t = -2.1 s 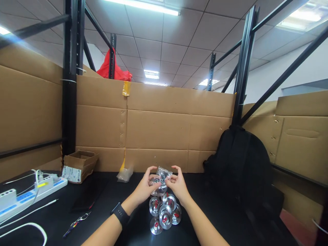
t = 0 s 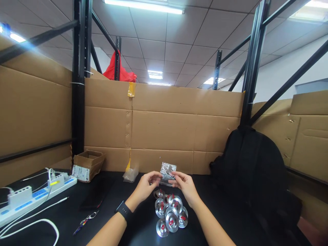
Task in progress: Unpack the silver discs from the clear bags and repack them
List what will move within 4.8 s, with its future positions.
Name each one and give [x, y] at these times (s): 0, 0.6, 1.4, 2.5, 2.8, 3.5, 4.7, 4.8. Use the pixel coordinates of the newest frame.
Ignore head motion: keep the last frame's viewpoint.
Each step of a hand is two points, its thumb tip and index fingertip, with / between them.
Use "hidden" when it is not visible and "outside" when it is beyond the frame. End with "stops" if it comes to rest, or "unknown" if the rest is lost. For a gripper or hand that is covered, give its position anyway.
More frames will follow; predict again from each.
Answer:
clear plastic bag: [168, 173] [165, 174] [126, 167] hidden hidden hidden hidden hidden
clear plastic bag: [155, 182] [155, 182] [155, 182] [155, 182] [155, 183] [156, 175] [165, 180] [164, 179]
silver disc with red loop: hidden hidden [154, 181] [154, 181] [154, 182] [155, 174] [165, 180] [164, 180]
left hand: [160, 182]/[162, 178] [161, 180]/[162, 178] [124, 166]/[124, 166] [144, 175]/[148, 166] [153, 187]/[157, 182] [155, 172]/[157, 169] [167, 182]/[164, 178] [165, 181]/[163, 177]
right hand: [174, 177]/[171, 174] [169, 183]/[167, 182] [174, 181]/[173, 175] [174, 180]/[172, 176] [173, 182]/[171, 177] [170, 185]/[170, 175] [165, 192]/[165, 175] [167, 188]/[166, 178]

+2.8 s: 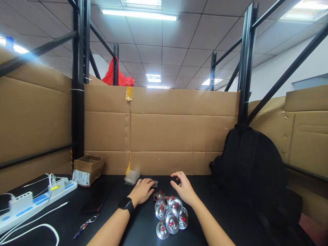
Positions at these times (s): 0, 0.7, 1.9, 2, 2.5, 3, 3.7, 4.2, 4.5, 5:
clear plastic bag: [154, 183] [154, 175] [164, 180] [163, 179] [165, 176] [166, 178] [163, 178] [152, 171] [163, 182] [163, 181]
silver disc with red loop: [154, 183] [154, 175] [164, 180] [163, 180] [162, 178] [163, 179] [165, 180] [168, 194] [168, 216] [168, 216]
left hand: [153, 189]/[157, 183] [154, 172]/[156, 170] [166, 182]/[163, 178] [164, 181]/[162, 178] [161, 178]/[159, 174] [160, 176]/[157, 173] [158, 174]/[154, 172] [149, 171]/[147, 168] [157, 181]/[155, 166] [160, 179]/[160, 177]
right hand: [172, 182]/[171, 177] [170, 185]/[169, 176] [164, 192]/[164, 176] [166, 188]/[165, 178] [173, 176]/[176, 177] [168, 181]/[166, 179] [168, 181]/[168, 183] [173, 189]/[173, 193] [172, 178]/[172, 176] [167, 183]/[166, 179]

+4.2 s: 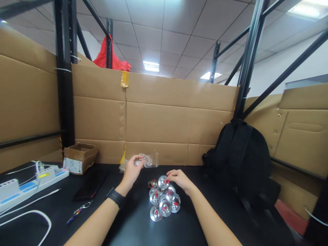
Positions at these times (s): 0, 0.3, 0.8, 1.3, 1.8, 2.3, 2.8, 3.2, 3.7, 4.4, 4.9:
clear plastic bag: [148, 161] [158, 172] [159, 171] [161, 172] [162, 173] [163, 173] [163, 173] [162, 175] [166, 163] [150, 159] [119, 156]
silver disc with red loop: [163, 182] [162, 202] stops
left hand: [144, 161]/[143, 158] [153, 171]/[150, 157] [155, 169]/[156, 167] [158, 176]/[159, 163] [159, 176]/[159, 168] [157, 172]/[157, 170] [157, 170]/[158, 169] [156, 170]/[156, 168] [153, 169]/[156, 162] [150, 166]/[152, 166] [123, 157]/[124, 153]
right hand: [167, 178]/[167, 181] [168, 168]/[167, 166] [163, 173]/[162, 169] [165, 175]/[164, 161] [163, 175]/[162, 172] [167, 172]/[165, 171] [166, 172]/[166, 171] [166, 171]/[167, 170] [170, 168]/[173, 162] [168, 168]/[169, 164] [167, 171]/[169, 164]

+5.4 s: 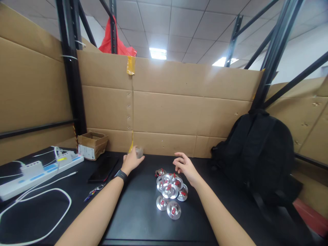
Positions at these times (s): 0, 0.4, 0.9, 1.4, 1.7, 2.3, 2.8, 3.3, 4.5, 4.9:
silver disc with red loop: [170, 191] [170, 191] [170, 191] [170, 191] [170, 191] [172, 181] [168, 165] [170, 166] [191, 168] [191, 168]
left hand: [143, 156]/[137, 147] [141, 160]/[138, 149] [141, 161]/[143, 157] [140, 161]/[138, 154] [140, 161]/[138, 150] [150, 158]/[153, 155] [168, 165]/[167, 162] [165, 167]/[165, 164] [167, 189]/[169, 185] [163, 189]/[165, 186]
right hand: [174, 162]/[175, 155] [173, 163]/[174, 157] [172, 165]/[172, 160] [173, 164]/[172, 160] [174, 168]/[172, 165] [168, 185]/[167, 185] [168, 166]/[169, 165] [167, 172]/[171, 163] [189, 172]/[191, 167] [189, 170]/[190, 166]

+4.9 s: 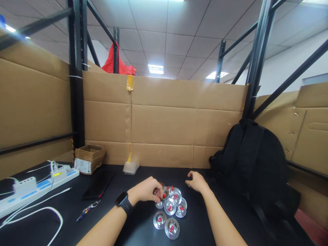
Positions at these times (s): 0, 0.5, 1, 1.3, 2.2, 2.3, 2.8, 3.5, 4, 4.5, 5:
silver disc with red loop: [164, 193] [163, 185] [163, 183] [162, 183] [167, 175] [166, 176] [180, 171] [190, 182] stops
red elastic loop: hidden hidden hidden hidden [164, 174] [163, 176] [148, 180] [147, 184] [145, 185] stops
left hand: [161, 203]/[163, 200] [162, 188]/[164, 184] [164, 182]/[164, 175] [164, 181]/[164, 175] [165, 179]/[163, 176] [165, 180]/[162, 175] [146, 179]/[149, 177] [147, 186]/[149, 186] [156, 184]/[158, 183] [167, 201]/[169, 201] [169, 197]/[168, 196]
right hand: [188, 181]/[188, 177] [164, 191]/[163, 183] [161, 191]/[160, 185] [163, 186]/[161, 184] [164, 181]/[168, 172] [163, 181]/[168, 172] [179, 176]/[180, 171] [191, 189]/[189, 180] [189, 184]/[188, 181] [188, 176]/[187, 174] [184, 174]/[182, 173]

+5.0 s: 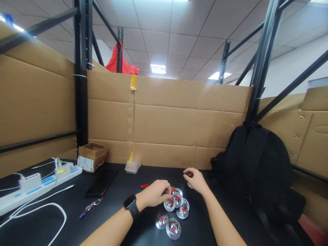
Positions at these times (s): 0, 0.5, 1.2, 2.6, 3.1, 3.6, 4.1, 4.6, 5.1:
silver disc with red loop: [170, 203] [168, 183] [170, 176] [192, 183] [191, 183] [192, 184] [192, 183] hidden hidden
red elastic loop: hidden [168, 182] [169, 177] [147, 183] [146, 184] [145, 184] [145, 184] [145, 184] hidden
silver disc with red loop: hidden [168, 200] [168, 200] [168, 200] [168, 200] [169, 198] [170, 200] [171, 184] [174, 172]
left hand: [171, 198]/[170, 197] [167, 176]/[166, 177] [169, 180]/[168, 176] [145, 182]/[146, 183] [151, 182]/[153, 182] [175, 207]/[175, 200] [177, 207]/[177, 204] [172, 182]/[172, 183] [166, 172]/[166, 174]
right hand: [186, 175]/[184, 174] [171, 180]/[168, 179] [170, 181]/[172, 174] [193, 185]/[192, 179] [192, 187]/[189, 183] [193, 185]/[191, 183] [192, 180]/[189, 177] [173, 189]/[170, 180] [172, 176]/[172, 168]

